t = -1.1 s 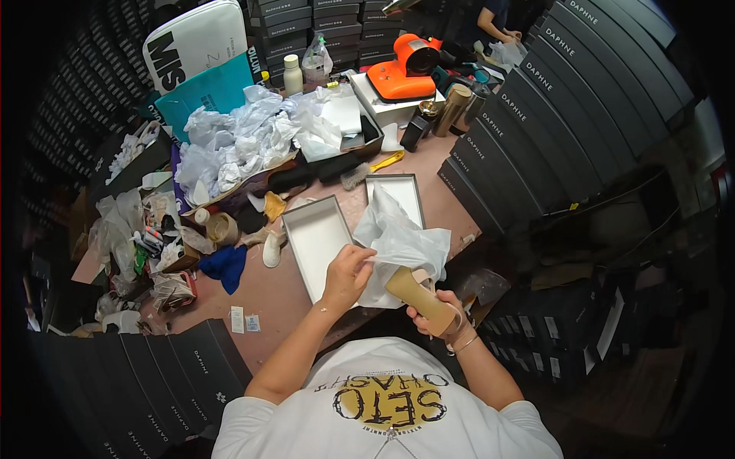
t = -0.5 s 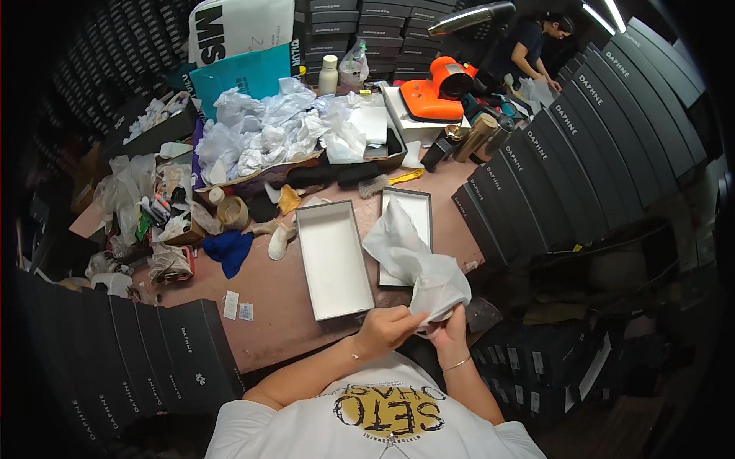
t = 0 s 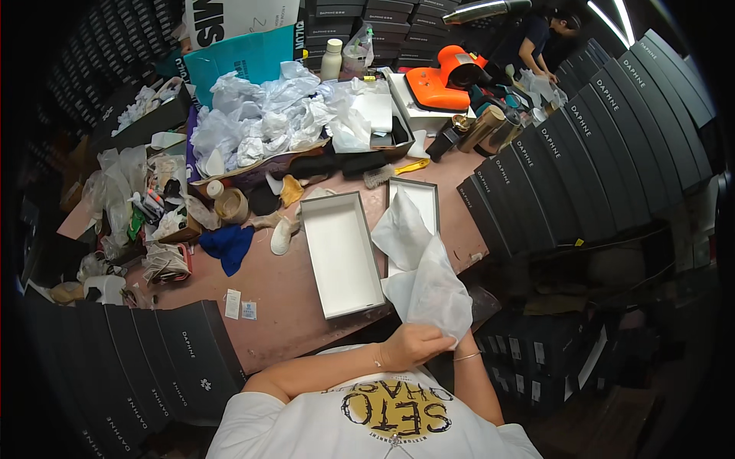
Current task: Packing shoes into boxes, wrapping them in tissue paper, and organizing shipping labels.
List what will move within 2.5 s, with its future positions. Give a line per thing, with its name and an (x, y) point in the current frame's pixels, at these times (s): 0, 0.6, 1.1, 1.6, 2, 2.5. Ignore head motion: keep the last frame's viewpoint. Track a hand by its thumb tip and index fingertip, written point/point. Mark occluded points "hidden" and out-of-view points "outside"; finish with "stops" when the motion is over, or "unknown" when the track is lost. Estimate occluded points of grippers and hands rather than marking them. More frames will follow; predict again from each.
white tissue shoe bag: (436, 294) (462, 218) (462, 218) (462, 218) (468, 228) (410, 239)
shoe wrapped in white tissue: (401, 232) (406, 224) (363, 202) (336, 262) (326, 263) (330, 270)
left hand: (445, 352)/(454, 343) (382, 271)/(380, 261) (294, 265)/(288, 256) (358, 293)/(362, 282) (359, 310)/(353, 298) (414, 281)/(410, 273)
right hand: (452, 291)/(438, 284) (421, 246)/(427, 232) (372, 223)/(378, 209) (473, 254)/(475, 218) (493, 223)/(487, 213) (428, 335)/(411, 332)

